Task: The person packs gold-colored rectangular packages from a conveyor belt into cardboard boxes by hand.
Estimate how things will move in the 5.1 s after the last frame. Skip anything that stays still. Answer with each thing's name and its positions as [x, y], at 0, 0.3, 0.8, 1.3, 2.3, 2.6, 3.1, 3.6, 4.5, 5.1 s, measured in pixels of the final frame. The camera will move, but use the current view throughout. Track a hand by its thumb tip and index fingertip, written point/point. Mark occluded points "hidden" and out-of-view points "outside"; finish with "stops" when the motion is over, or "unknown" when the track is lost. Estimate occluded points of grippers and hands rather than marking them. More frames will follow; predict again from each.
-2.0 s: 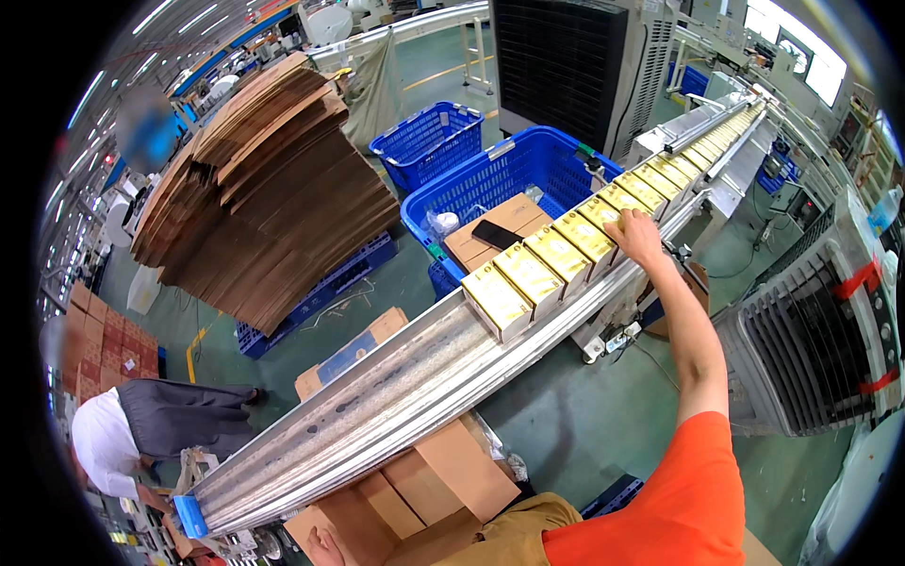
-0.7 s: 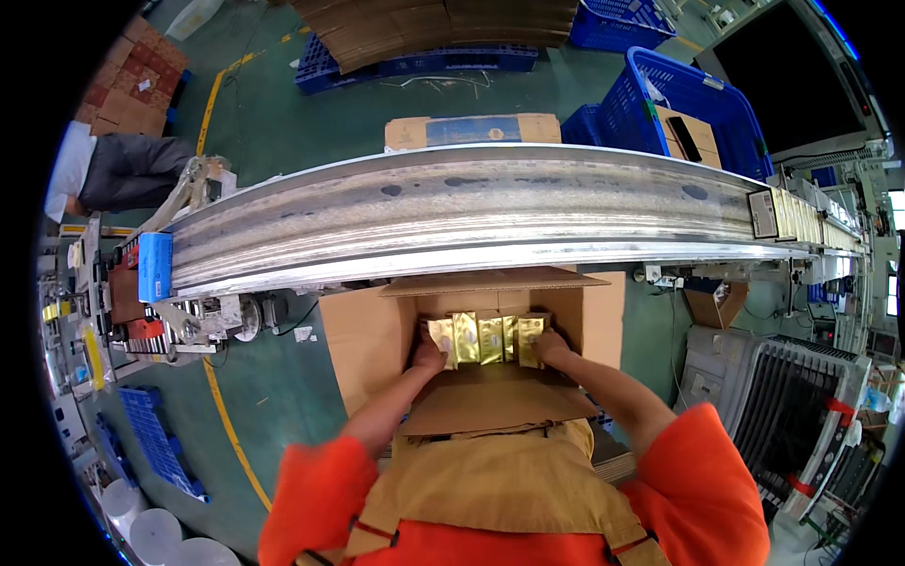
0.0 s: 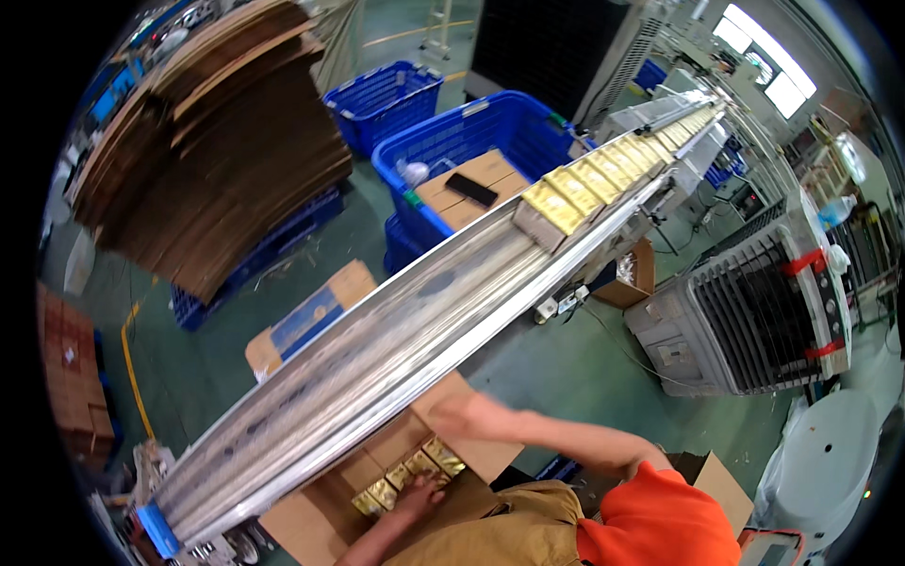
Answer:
row of five gold packages: [577, 191] [574, 196] [474, 264] [329, 434] [392, 460] [377, 452] stops
row of five gold packages: hidden hidden hidden hidden [596, 179] [596, 179] [596, 179] [543, 210] [400, 504] [405, 496]
left hand: [444, 495]/[440, 475] [467, 448]/[463, 441] [397, 342]/[381, 336] [314, 497]/[265, 485] [388, 484]/[361, 474] [406, 456]/[398, 444] [431, 373]/[413, 354] [405, 351]/[396, 343] [376, 525]/[345, 516] [396, 516]/[388, 511]
right hand: [444, 423]/[441, 412] [607, 183]/[620, 175] [520, 235]/[544, 215] [405, 429]/[424, 357] [422, 475]/[416, 444] [436, 411]/[434, 399] [620, 193]/[619, 199] [569, 187]/[591, 174] [447, 475]/[453, 451] [435, 486]/[431, 467]

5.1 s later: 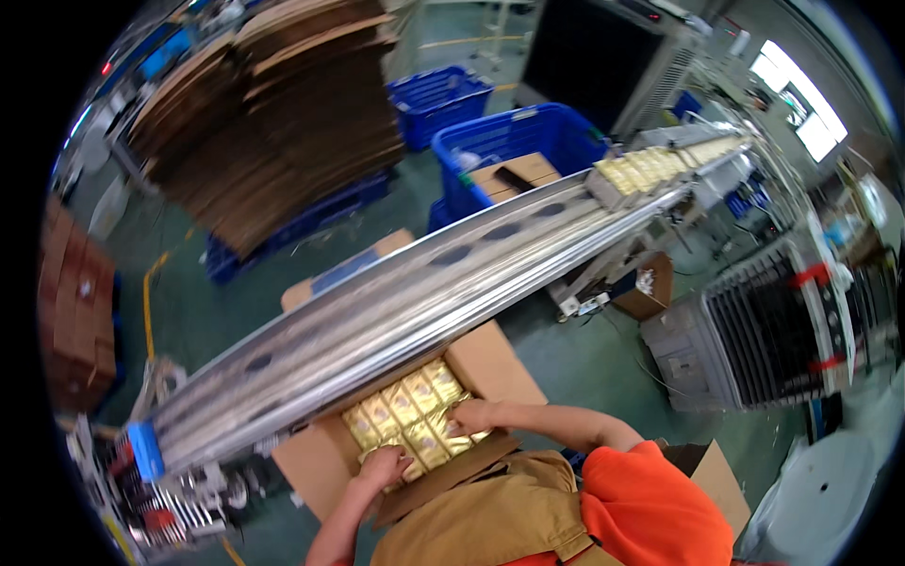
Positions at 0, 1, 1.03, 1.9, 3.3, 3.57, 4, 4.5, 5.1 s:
row of five gold packages: [625, 175] [623, 184] [622, 185] [429, 288] [402, 394] [403, 401] stops
row of five gold packages: hidden hidden hidden [649, 176] [649, 176] [649, 176] [628, 183] [613, 190] [417, 284]
left hand: [413, 461]/[405, 458] [439, 301]/[432, 319] [439, 301]/[433, 318] [382, 322]/[346, 313] [419, 410]/[413, 403] [428, 335]/[425, 334] [435, 312]/[431, 316] [430, 313]/[425, 317] [368, 313]/[335, 311]
right hand: [456, 436]/[455, 420] [656, 178]/[663, 174] [654, 175]/[663, 173] [485, 279]/[503, 238] [456, 395]/[458, 381] [547, 283]/[552, 273] [669, 184]/[674, 187] [626, 173]/[645, 169] [473, 270]/[491, 234]

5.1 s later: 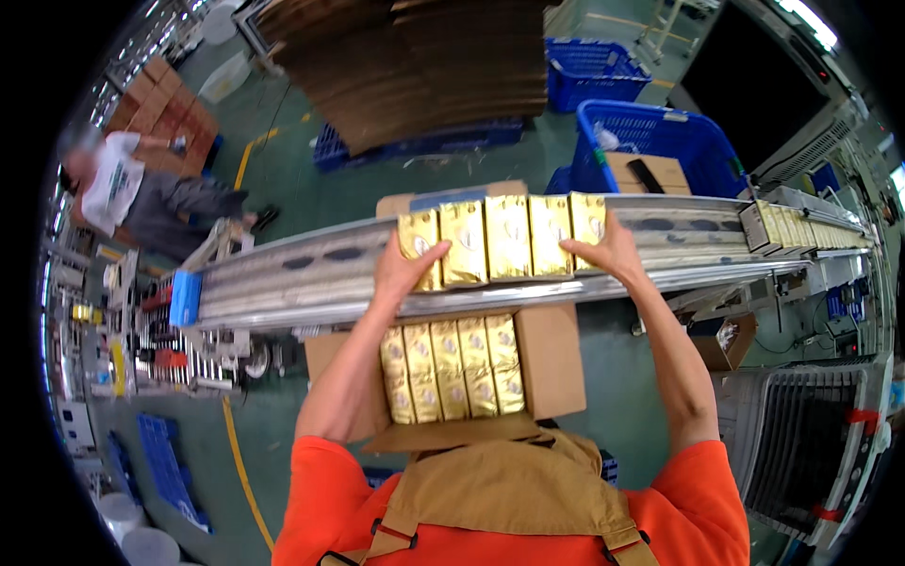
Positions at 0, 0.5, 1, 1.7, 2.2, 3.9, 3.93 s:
row of five gold packages: [506, 238] [451, 404] [449, 401] [467, 397] stops
row of five gold packages: [774, 226] [774, 226] [774, 226] [774, 226] [728, 228] [446, 355] [446, 355]
left hand: [447, 248]/[416, 235] [401, 408]/[382, 391] [419, 401]/[413, 370] [538, 261]/[531, 262] [545, 262]/[536, 262] [385, 399]/[357, 373] [372, 398]/[342, 374]
right hand: [569, 245]/[599, 216] [520, 398]/[530, 378] [468, 397]/[469, 361] [770, 255]/[776, 255] [755, 218]/[766, 226] [557, 357]/[598, 340] [560, 364]/[597, 346]

